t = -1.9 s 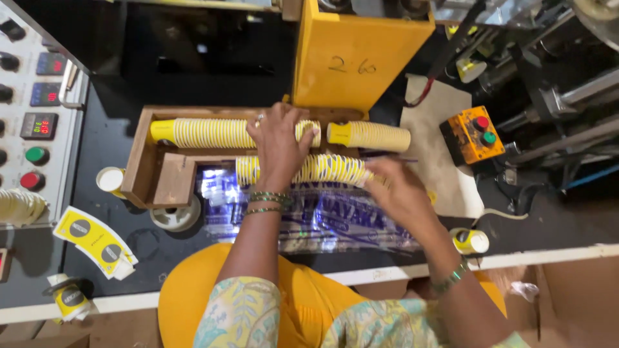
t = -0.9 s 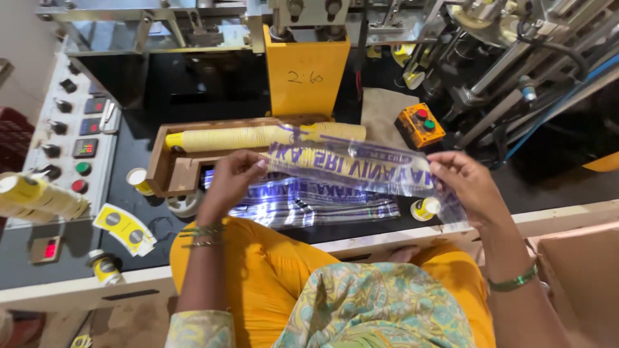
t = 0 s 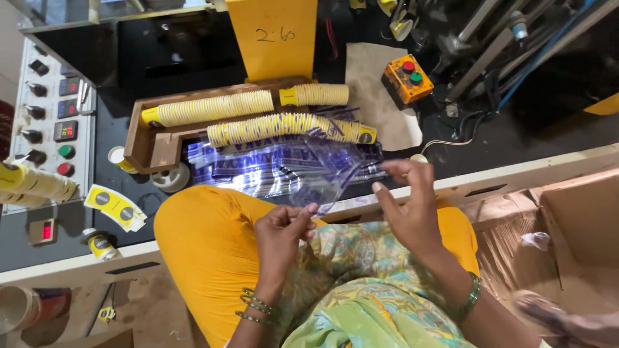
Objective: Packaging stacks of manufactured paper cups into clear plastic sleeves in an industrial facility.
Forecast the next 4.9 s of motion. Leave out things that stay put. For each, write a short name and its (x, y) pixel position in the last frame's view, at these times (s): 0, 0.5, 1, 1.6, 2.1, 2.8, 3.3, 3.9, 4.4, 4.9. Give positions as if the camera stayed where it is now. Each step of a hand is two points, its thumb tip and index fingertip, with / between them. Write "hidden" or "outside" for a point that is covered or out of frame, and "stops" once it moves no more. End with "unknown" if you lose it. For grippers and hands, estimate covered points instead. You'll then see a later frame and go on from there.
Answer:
long tight stack of yellow paper cups: (208, 109) (208, 109) (208, 109) (208, 109) (228, 119) (366, 214) (375, 224) (360, 248) (359, 124) (352, 191)
clear plastic sleeve with blue print: (329, 169) (324, 174) (323, 164) (220, 153) (200, 151) (264, 121) (345, 84) (340, 208) (359, 111) (366, 161)
left hand: (311, 208)/(312, 216) (319, 199)/(311, 199) (302, 161)/(300, 169) (165, 113)/(158, 114) (178, 127)/(178, 122) (311, 105)/(311, 89) (393, 160)/(407, 149) (363, 246)/(364, 241) (425, 138)/(422, 129) (396, 129)/(377, 43)
right hand: (373, 188)/(384, 168) (335, 192)/(341, 191) (313, 213)/(320, 210) (277, 104)/(281, 97) (273, 118)/(286, 105) (348, 159)/(340, 112) (396, 144)/(386, 130) (418, 284)/(395, 261) (404, 139)/(418, 105) (393, 101)/(408, 100)

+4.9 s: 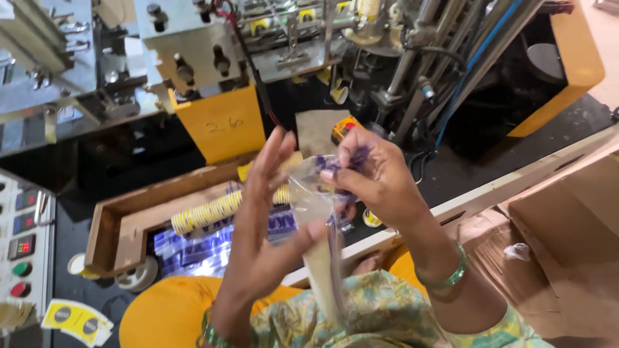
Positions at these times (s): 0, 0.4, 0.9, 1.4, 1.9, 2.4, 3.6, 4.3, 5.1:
long tight stack of yellow paper cups: (319, 251) (300, 205) (388, 246) (302, 205) (342, 233) (328, 281) (267, 246) outside hidden
clear plastic sleeve with blue print: (319, 227) (305, 201) (379, 241) (296, 195) (334, 226) (325, 271) (270, 238) outside hidden
left hand: (325, 208)/(293, 149) (315, 186)/(308, 159) (275, 165)/(284, 151) (304, 185)/(300, 175) (325, 218)/(319, 205) (305, 211)/(304, 199) (261, 322)/(232, 288) (154, 338)/(144, 335) outside
right hand: (331, 173)/(343, 170) (335, 191)/(339, 204) (309, 147)/(304, 151) (311, 177)/(311, 178) (331, 195)/(325, 179) (329, 207)/(326, 197) (341, 149)/(341, 141) (281, 196)/(280, 184) (339, 220)/(336, 216)

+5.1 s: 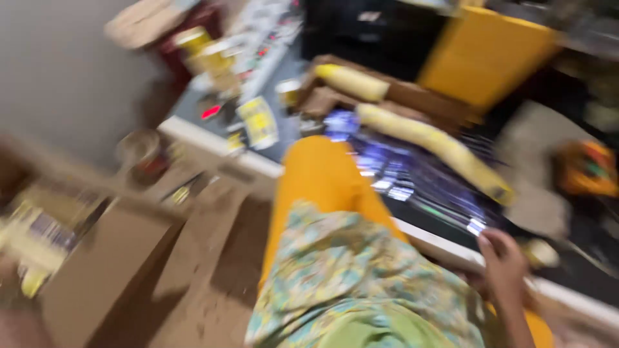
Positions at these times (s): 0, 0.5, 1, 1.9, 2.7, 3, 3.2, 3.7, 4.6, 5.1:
long uneven stack of yellow paper cups: (440, 143) (456, 135) (443, 135) (448, 134) (547, 255) (529, 260) (536, 258) (581, 278) (503, 258) (505, 269)
left hand: (54, 220)/(52, 216) (415, 104)/(398, 81) (403, 101)/(378, 80) (411, 124)/(390, 95) (478, 320)/(492, 295) (566, 208)/(596, 235) (577, 210)/(599, 238) (607, 237)/outside (533, 212)/(562, 246) (541, 231)/(566, 256)
right hand: (482, 237)/(482, 231) (552, 212)/(569, 196) outside (499, 181)/(525, 157) outside outside outside outside outside outside

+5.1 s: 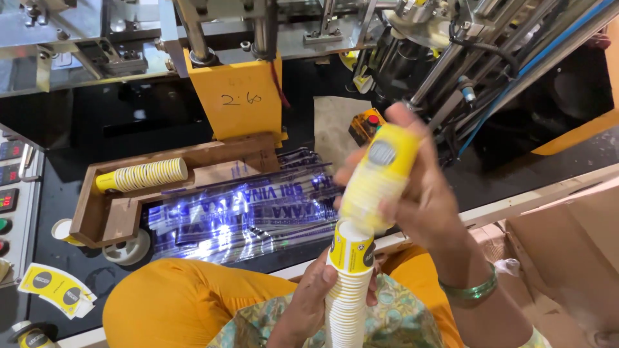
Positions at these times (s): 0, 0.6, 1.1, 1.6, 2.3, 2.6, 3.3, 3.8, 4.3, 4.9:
long uneven stack of yellow paper cups: (348, 288) (348, 305) (346, 296) (331, 292) (320, 293) (316, 296) (317, 298) (311, 295) (309, 295) (290, 290)
short stack of yellow paper cups: (380, 177) (358, 209) (383, 177) (372, 189) (391, 156) (368, 161) (353, 196) (381, 168) (304, 157) (205, 174)
left hand: (328, 264)/(365, 253) (329, 258)/(361, 250) (331, 270)/(363, 253) (305, 261)/(346, 234) (291, 263)/(335, 240) (284, 267)/(328, 242) (284, 268)/(324, 247) (276, 268)/(320, 238) (272, 272)/(316, 245) (251, 264)/(292, 246)
right hand: (389, 201)/(403, 108) (351, 240)/(355, 141) (366, 223)/(382, 123) (359, 210)/(394, 136) (417, 135)/(384, 137) (376, 158)/(363, 138) (338, 216)/(367, 150) (374, 183)/(397, 130) (287, 176)/(299, 124) (298, 196)/(264, 182)

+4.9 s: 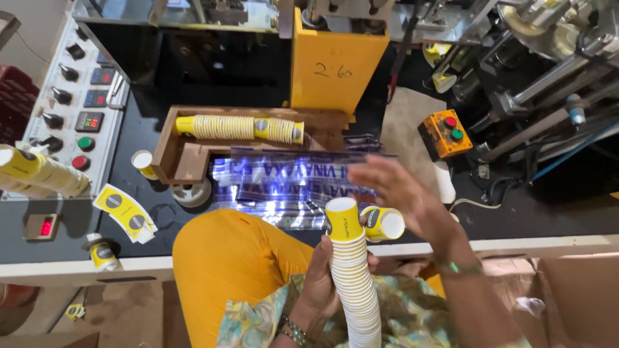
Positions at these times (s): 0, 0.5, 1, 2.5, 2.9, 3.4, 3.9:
long uneven stack of yellow paper cups: (353, 274) (373, 301) (374, 299) (340, 281) (341, 212) (341, 287) (373, 290)
nested yellow paper cups: (383, 223) (389, 184) (378, 166) (176, 144) (161, 156) (143, 169) (143, 169)
left hand: (321, 236)/(362, 231) (350, 259)/(384, 242) (346, 254)/(384, 242) (310, 235)/(338, 233) (335, 258)/(338, 240) (318, 246)/(347, 248) (352, 244)/(383, 245)
right hand: (404, 186)/(365, 161) (467, 222)/(473, 206) (381, 189)/(383, 159) (180, 170)/(171, 136) (125, 173)/(117, 170) (280, 167)/(268, 135) outside/(364, 308)

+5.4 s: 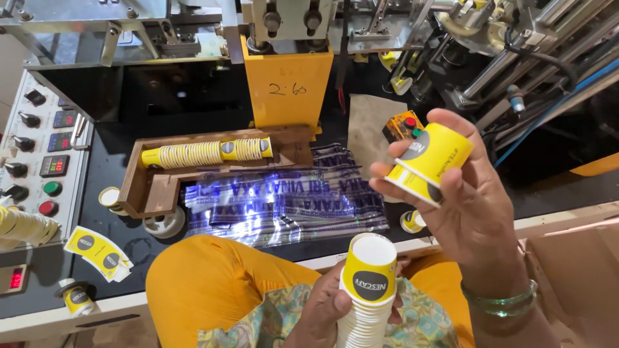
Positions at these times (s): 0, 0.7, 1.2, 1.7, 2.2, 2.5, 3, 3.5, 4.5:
long uneven stack of yellow paper cups: (368, 300) (357, 303) (360, 297) (359, 300) (339, 291) (328, 287) (333, 287) (372, 317) (368, 300)
small bunch of yellow paper cups: (428, 166) (363, 222) (403, 173) (398, 158) (321, 150) (271, 152) (257, 144) stops
yellow paper cups with grey logo: hidden hidden hidden hidden hidden hidden hidden (396, 227) (432, 206)
left hand: (340, 292)/(388, 261) (335, 272)/(375, 255) (344, 282)/(362, 246) (342, 282)/(352, 250) (319, 282)/(342, 247) (309, 285)/(328, 247) (321, 280)/(325, 246) (377, 294)/(354, 260) (355, 305)/(346, 263)
right hand: (445, 176)/(423, 122) (376, 230)/(356, 170) (417, 179)/(406, 126) (422, 151)/(397, 117) (320, 150)/(322, 125) (277, 161)/(271, 142) (298, 185)/(281, 162) (410, 264)/(392, 193) (422, 208)/(439, 187)

